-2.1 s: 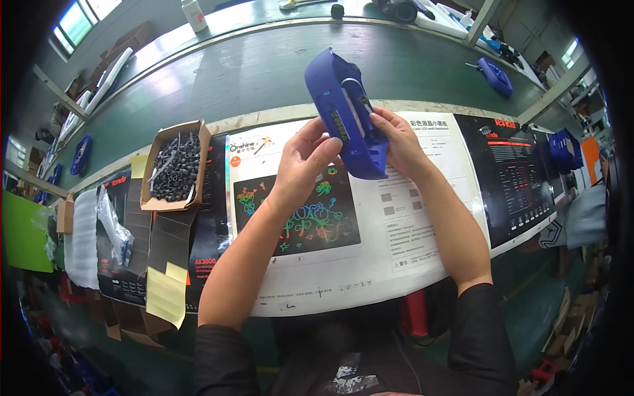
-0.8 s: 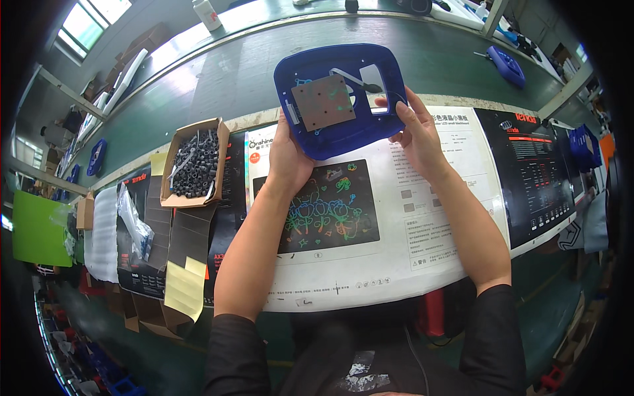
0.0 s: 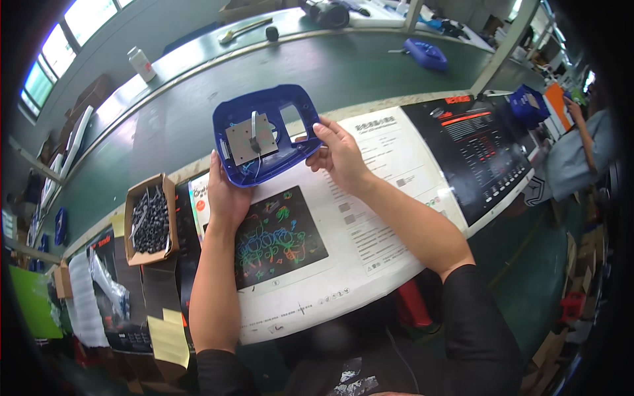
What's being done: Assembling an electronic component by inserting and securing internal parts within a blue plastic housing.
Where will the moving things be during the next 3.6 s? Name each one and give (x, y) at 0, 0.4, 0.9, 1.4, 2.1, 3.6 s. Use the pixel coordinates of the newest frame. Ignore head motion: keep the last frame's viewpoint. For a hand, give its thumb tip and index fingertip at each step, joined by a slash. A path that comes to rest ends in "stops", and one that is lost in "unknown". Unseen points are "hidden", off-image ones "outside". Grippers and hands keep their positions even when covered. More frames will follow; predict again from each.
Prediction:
blue plastic housing with metal plate and cable: (266, 134) (267, 85) (230, 88) stops
left hand: (213, 154)/(236, 140) (224, 152)/(242, 143) (238, 150)/(252, 139) (261, 160)/(268, 151) (282, 176)/(285, 170) unknown
right hand: (318, 125)/(309, 122) (296, 86)/(297, 87) (277, 140)/(274, 139) (303, 167)/(300, 164) (303, 168)/(299, 165) (303, 161)/(299, 159)

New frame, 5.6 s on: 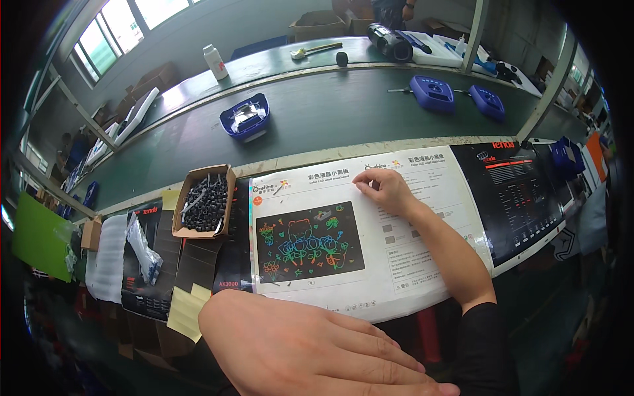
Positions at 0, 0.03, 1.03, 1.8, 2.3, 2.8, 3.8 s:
left hand: outside outside outside/(451, 394) outside outside outside outside

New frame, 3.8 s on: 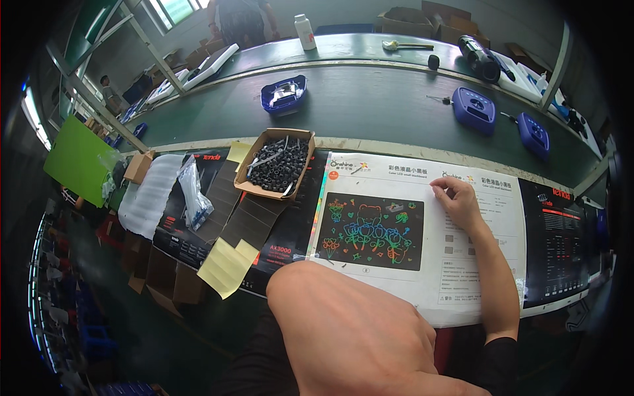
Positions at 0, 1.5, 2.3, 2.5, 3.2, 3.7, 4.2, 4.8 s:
left hand: outside/(479, 393) outside/(472, 389) outside/(472, 380) outside (436, 174)/(439, 163) (435, 181)/(440, 169) (433, 196)/(438, 182) (433, 209)/(445, 208)
right hand: (438, 190)/(435, 187) (448, 182)/(445, 165) (446, 184)/(446, 170) (448, 184)/(448, 170) (442, 189)/(441, 182) (443, 188)/(442, 180) (443, 190)/(442, 182) (452, 177)/(448, 171)

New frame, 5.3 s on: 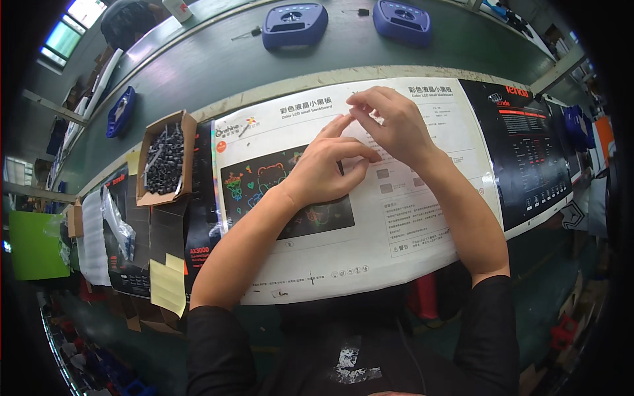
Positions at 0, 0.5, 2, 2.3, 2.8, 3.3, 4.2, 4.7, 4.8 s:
left hand: (358, 164)/(371, 163) (359, 160)/(373, 157) (359, 159)/(369, 154) (360, 158)/(371, 153) (360, 158)/(371, 152) (362, 158)/(373, 151) (345, 162)/(357, 154) stops
right hand: (357, 110)/(356, 103) (360, 114)/(360, 106) (358, 126)/(359, 122) (359, 124)/(360, 119) (357, 112)/(359, 109) (360, 123)/(359, 116) (346, 125)/(350, 120) stops

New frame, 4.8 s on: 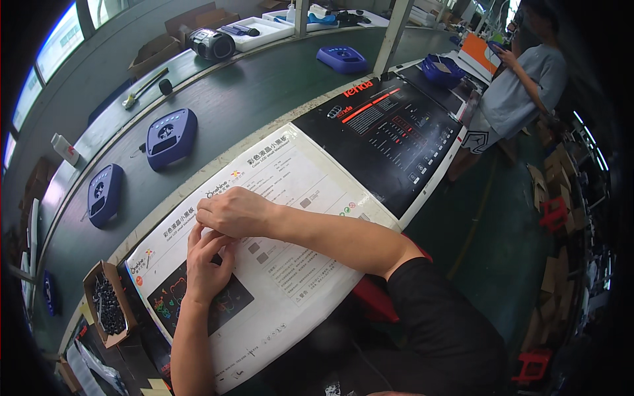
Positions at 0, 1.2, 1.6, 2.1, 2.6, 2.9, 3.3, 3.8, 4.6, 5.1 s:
left hand: (228, 250)/(233, 240) (238, 246)/(245, 238) (241, 244)/(246, 238) (238, 247)/(246, 237) (241, 245)/(242, 233) (241, 244)/(238, 229) (243, 243)/(236, 223) (243, 243)/(241, 225) (232, 249)/(231, 229) (234, 249)/(235, 227)
right hand: (213, 223)/(212, 217) (212, 217)/(209, 214) (216, 215)/(214, 214) (210, 204)/(207, 198) (208, 216)/(208, 210) (205, 217)/(206, 212) (208, 218)/(211, 214) (211, 213)/(212, 209) (203, 220)/(207, 215) (206, 222)/(210, 218)

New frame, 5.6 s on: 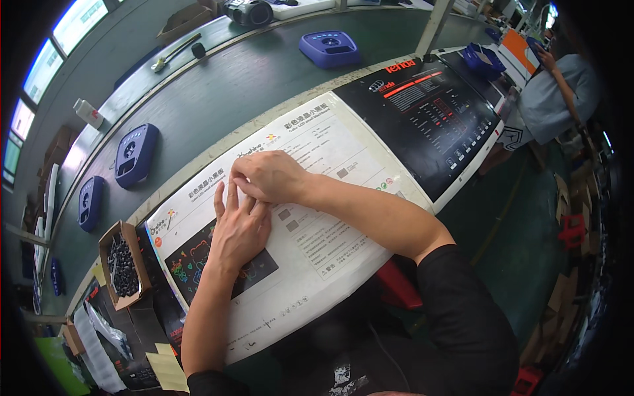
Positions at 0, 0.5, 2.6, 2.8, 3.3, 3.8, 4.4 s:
blue plastic housing with metal plate and cable: (137, 154) (137, 154) (137, 154) (112, 173) (113, 155) (135, 137) (147, 140)
left hand: (264, 214)/(268, 196) (269, 207)/(274, 192) (146, 173)/(129, 164) (124, 195)/(106, 189) (113, 186)/(93, 176) (95, 164)/(98, 166) (121, 176)/(120, 181)
right hand: (238, 181)/(241, 176) (260, 142)/(261, 137) (281, 92)/(280, 88) (274, 92)/(273, 92) (272, 93)/(271, 93) (270, 92)/(269, 90) (264, 94)/(264, 96)

